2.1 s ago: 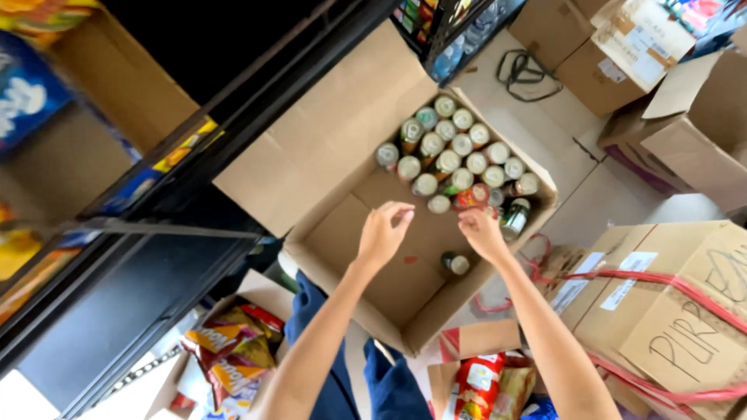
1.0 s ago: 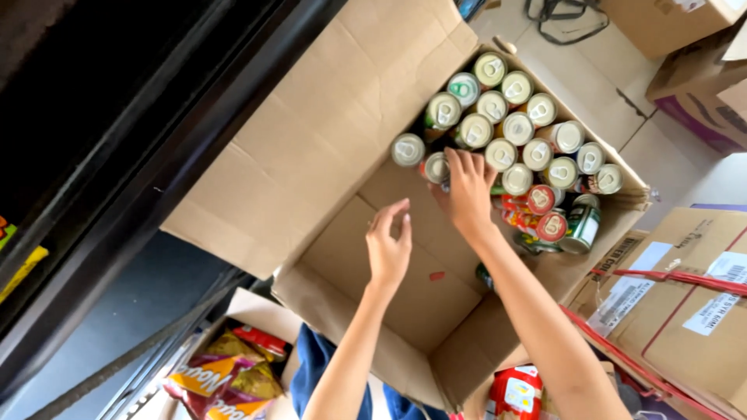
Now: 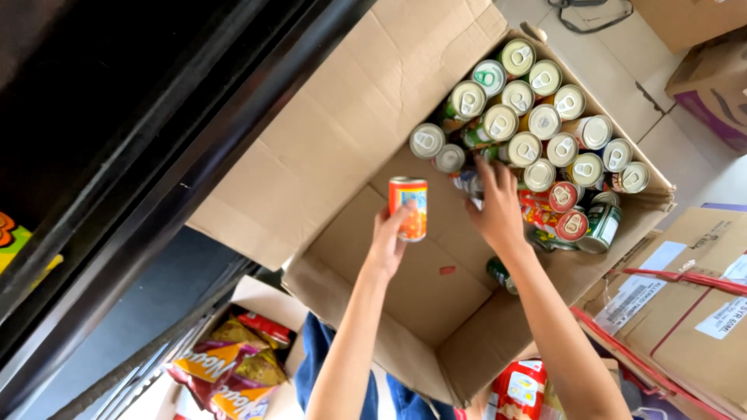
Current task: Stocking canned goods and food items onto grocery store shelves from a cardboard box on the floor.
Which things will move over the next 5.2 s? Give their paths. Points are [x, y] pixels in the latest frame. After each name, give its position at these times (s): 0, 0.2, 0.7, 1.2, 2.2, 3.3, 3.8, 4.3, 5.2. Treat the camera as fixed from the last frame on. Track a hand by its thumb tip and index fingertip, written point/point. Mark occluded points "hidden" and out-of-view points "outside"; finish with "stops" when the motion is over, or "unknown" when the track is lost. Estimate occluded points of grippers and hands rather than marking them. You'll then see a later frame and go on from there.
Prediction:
small orange-red can: [407, 209] [422, 209] [414, 224] [411, 232] [411, 232] [411, 232] [411, 232] [411, 232] hidden
green Golden Town sardine can: [501, 274] [501, 274] [495, 260] [499, 265] [465, 235] [441, 299] [425, 402] hidden hidden
green Golden Town sardine can: [601, 224] [601, 224] [601, 224] [601, 224] [618, 263] [526, 318] outside hidden hidden
left hand: [411, 204]/[414, 198] [436, 222]/[416, 197] [414, 244]/[427, 214] [505, 267]/[503, 243] [454, 223]/[480, 227] [386, 267]/[442, 263] [327, 394]/[407, 374] unknown
right hand: [466, 204]/[481, 158] [494, 215]/[507, 187] [499, 266]/[514, 252] [532, 246]/[515, 253] [657, 250]/[609, 234] [560, 313]/[522, 274] outside/[540, 392] unknown

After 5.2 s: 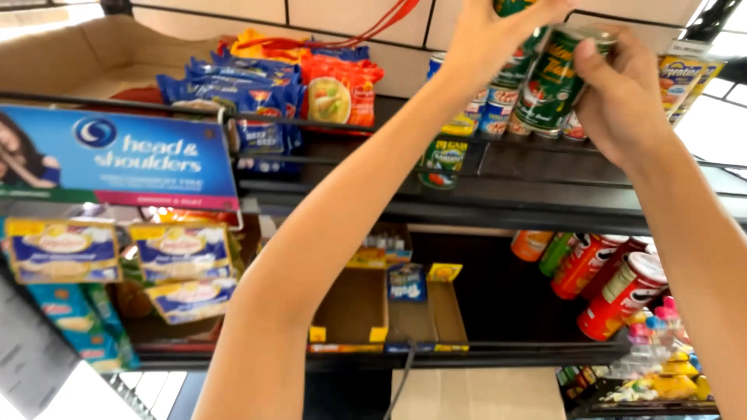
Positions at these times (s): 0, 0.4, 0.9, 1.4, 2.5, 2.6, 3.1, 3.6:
green Golden Town sardine can: [517, 41] [463, 43] [465, 62] hidden [478, 107] [473, 115] hidden hidden
green Golden Town sardine can: [558, 79] [494, 134] [481, 151] [473, 154] stops
left hand: outside [492, 11]/[483, 8] [499, 25]/[495, 27] unknown
right hand: [588, 44]/[576, 22] [510, 121]/[490, 91] [497, 128]/[477, 118] [489, 135]/[478, 112] [489, 121]/[476, 116] [489, 124]/[475, 121] [491, 131]/[481, 136] [503, 140]/[485, 139]

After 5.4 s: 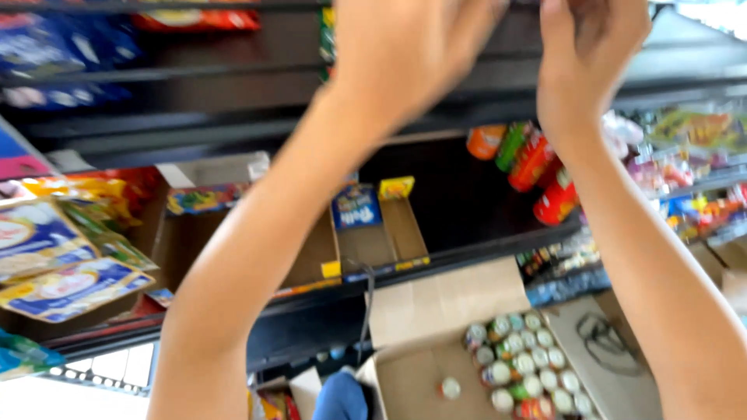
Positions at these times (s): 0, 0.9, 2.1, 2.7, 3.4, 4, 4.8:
red Mega sardines can: hidden [580, 400] [568, 415] [550, 394] [616, 402] [569, 332] outside
red Mega sardines can: hidden hidden [566, 413] [568, 411] outside [638, 361] outside
right hand: [555, 2]/outside [578, 412]/[578, 403] [573, 419]/[573, 413] [563, 411]/[582, 405] [670, 387]/[650, 398] [644, 331]/[617, 299] outside

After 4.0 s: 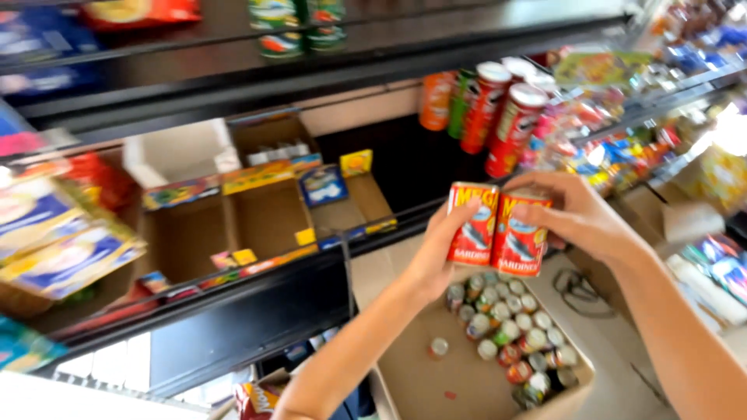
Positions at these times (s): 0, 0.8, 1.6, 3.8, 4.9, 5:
red Mega sardines can: [472, 224] outside outside hidden hidden hidden
red Mega sardines can: [521, 234] outside outside hidden hidden hidden
left hand: [472, 202]/[486, 198] outside outside outside [473, 278]/[471, 280] [470, 281]/[469, 281]
right hand: [517, 209]/[505, 197] outside outside outside [500, 300]/[507, 293] [498, 301]/[508, 291]

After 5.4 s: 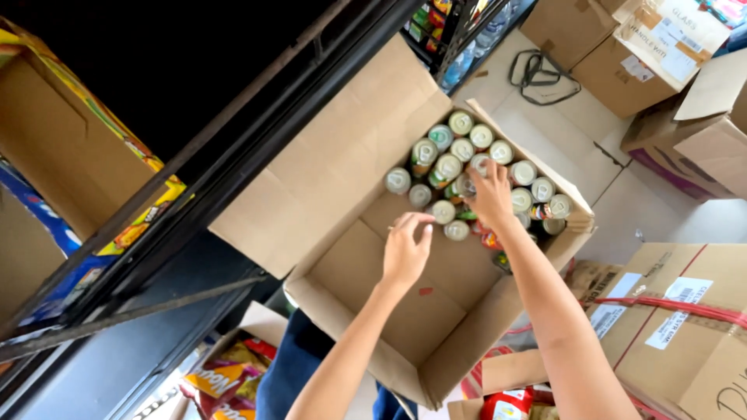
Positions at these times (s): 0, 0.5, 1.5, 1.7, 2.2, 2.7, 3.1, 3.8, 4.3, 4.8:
Fresca tuna can: [463, 187] [467, 208] [397, 219] [401, 217] [405, 373] hidden hidden hidden hidden hidden
Fresca tuna can: [445, 170] [445, 170] [453, 181] [465, 205] [517, 337] hidden hidden hidden hidden hidden
left hand: [430, 227]/[432, 222] [435, 200]/[439, 179] [364, 184]/[416, 202] [364, 185]/[418, 190] [309, 284]/[481, 277] unknown
right hand: [466, 203]/[469, 167] [469, 214]/[467, 175] [450, 182]/[460, 156] [462, 186]/[475, 173] [480, 266]/[510, 240] unknown

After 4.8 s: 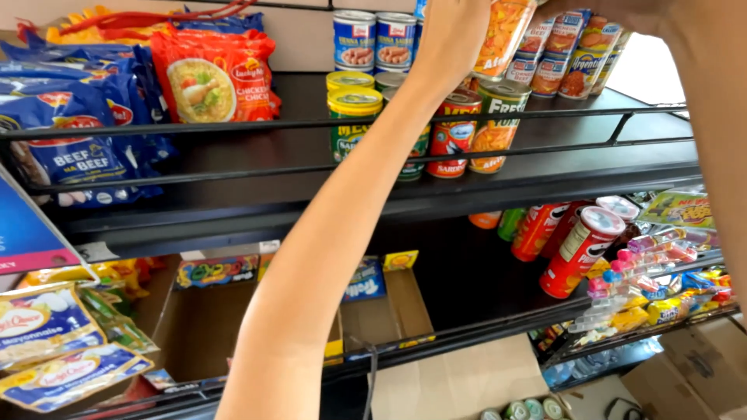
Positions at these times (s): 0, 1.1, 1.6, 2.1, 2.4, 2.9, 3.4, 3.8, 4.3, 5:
Fresca tuna can: [520, 411] [520, 411] [520, 411] [520, 411] [520, 411] [520, 411] [520, 411] [511, 411] outside outside
left hand: outside [501, 15]/[488, 22] unknown
right hand: outside/[523, 3] [475, 77]/[476, 64] [536, 59]/[535, 75] [672, 228]/[663, 221] [592, 361]/[584, 343] outside outside/[549, 413] [520, 412]/[515, 386] [514, 413]/[505, 389] [510, 418]/[512, 408]

